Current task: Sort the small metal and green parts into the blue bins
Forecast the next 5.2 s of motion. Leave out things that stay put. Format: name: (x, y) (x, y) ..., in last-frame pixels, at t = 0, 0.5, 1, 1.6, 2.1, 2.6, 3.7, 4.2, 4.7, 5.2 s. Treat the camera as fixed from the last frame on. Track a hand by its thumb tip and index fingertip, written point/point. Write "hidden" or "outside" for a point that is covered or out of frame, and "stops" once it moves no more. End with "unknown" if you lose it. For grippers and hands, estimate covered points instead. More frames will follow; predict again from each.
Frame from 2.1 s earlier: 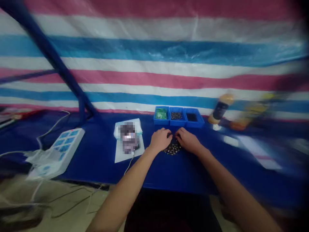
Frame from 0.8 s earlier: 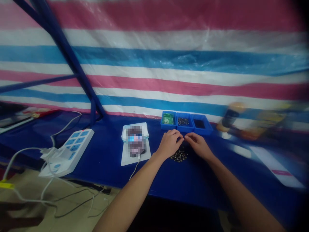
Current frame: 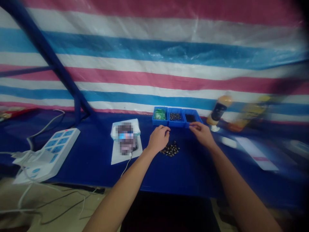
right hand: (189, 128)/(189, 126) (178, 141)/(171, 141) (178, 139)/(174, 140) (185, 130)/(180, 129) (185, 129)/(189, 135) (189, 126)/(188, 126) (191, 124)/(192, 120) (179, 143)/(176, 142) (179, 143)/(177, 143) (184, 133)/(181, 133)

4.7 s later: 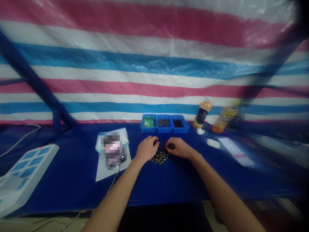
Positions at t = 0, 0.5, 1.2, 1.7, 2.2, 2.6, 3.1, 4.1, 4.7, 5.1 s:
small dark metal part: hidden hidden hidden (164, 139) (178, 129) hidden hidden hidden hidden hidden
left hand: (158, 142)/(159, 140) (159, 143)/(159, 140) (159, 143)/(159, 141) (163, 141)/(163, 141) (161, 136)/(160, 134) (152, 136)/(155, 134) (155, 137)/(156, 137) (158, 137)/(159, 139) (163, 140)/(164, 141) (161, 136)/(162, 134)
right hand: (168, 149)/(166, 149) (171, 139)/(169, 138) (168, 142)/(165, 141) (165, 140)/(165, 139) (177, 128)/(178, 130) (167, 145)/(163, 144) (165, 151)/(159, 150) (165, 143)/(163, 144) (166, 139)/(166, 142) (177, 129)/(178, 133)

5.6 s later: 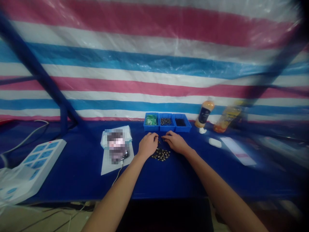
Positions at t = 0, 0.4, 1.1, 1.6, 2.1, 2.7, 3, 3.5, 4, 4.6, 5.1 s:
small dark metal part: hidden hidden hidden hidden hidden hidden hidden hidden hidden (165, 138) (178, 126)
left hand: (157, 138)/(159, 137) (160, 138)/(162, 134) (166, 140)/(166, 138) (166, 140)/(167, 139) (163, 134)/(163, 134) (147, 129)/(145, 129) (141, 125)/(139, 124) (143, 125)/(143, 124) (162, 139)/(162, 137) (165, 139)/(164, 140) (158, 137)/(160, 135)
right hand: (167, 140)/(162, 138) (169, 139)/(169, 138) (166, 139)/(166, 137) (167, 137)/(169, 138) (170, 133)/(174, 140) (166, 141)/(164, 141) (165, 146)/(161, 146) (163, 147)/(161, 147) (163, 142)/(162, 142) (166, 137)/(166, 139) (178, 126)/(179, 128)

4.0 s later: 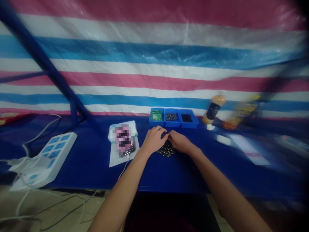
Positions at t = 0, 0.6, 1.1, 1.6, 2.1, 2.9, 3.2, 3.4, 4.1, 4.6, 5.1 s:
small dark metal part: hidden (170, 133) (184, 122) hidden hidden hidden hidden hidden hidden hidden hidden
left hand: (167, 135)/(168, 133) (170, 135)/(170, 136) (163, 132)/(165, 131) (162, 134)/(163, 134) (167, 134)/(167, 133) (170, 134)/(170, 135) (171, 133)/(171, 132) (169, 133)/(170, 131) (149, 123)/(147, 121) (163, 131)/(163, 130) (158, 127)/(156, 128)
right hand: (168, 138)/(168, 138) (172, 133)/(171, 134) (185, 121)/(185, 123) (170, 140)/(167, 141) (169, 140)/(168, 142) (173, 131)/(173, 136) (174, 129)/(176, 136) (184, 121)/(184, 124) (168, 138)/(163, 135) (171, 134)/(165, 132) (176, 135)/(172, 135)

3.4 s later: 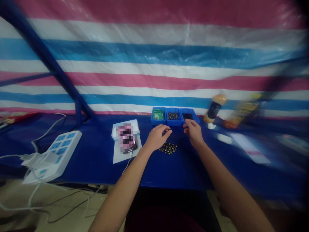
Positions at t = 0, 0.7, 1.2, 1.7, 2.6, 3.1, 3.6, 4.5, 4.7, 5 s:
left hand: (171, 131)/(171, 130) (151, 121)/(149, 120) (165, 130)/(164, 128) (160, 126)/(157, 126) (167, 132)/(166, 130) (168, 134)/(168, 132) (162, 134)/(167, 135) (173, 134)/(174, 128) (172, 132)/(174, 129) (172, 131)/(173, 130)
right hand: (186, 120)/(185, 123) (170, 136)/(164, 134) (173, 133)/(167, 131) (178, 133)/(173, 133) (176, 131)/(175, 136) (178, 127)/(177, 124) (172, 135)/(166, 134) (175, 132)/(173, 127) stops

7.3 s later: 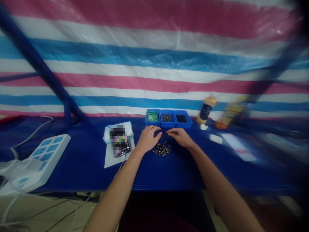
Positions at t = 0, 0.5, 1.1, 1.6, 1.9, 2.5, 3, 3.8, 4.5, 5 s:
small dark metal part: hidden hidden hidden hidden hidden (166, 131) (169, 129) (177, 126) (179, 124) hidden
left hand: (162, 133)/(162, 131) (164, 133)/(165, 134) (160, 139)/(159, 139) (158, 139)/(158, 137) (157, 139)/(160, 136) (167, 135)/(167, 128) (164, 131)/(167, 132) (160, 130)/(159, 130) stops
right hand: (168, 134)/(165, 134) (166, 130)/(167, 135) (180, 122)/(180, 126) (171, 130)/(171, 131) (170, 131)/(170, 132) (166, 131)/(168, 138) (169, 130)/(168, 129) (176, 124)/(180, 131) (179, 124)/(178, 125) (166, 142)/(164, 141)

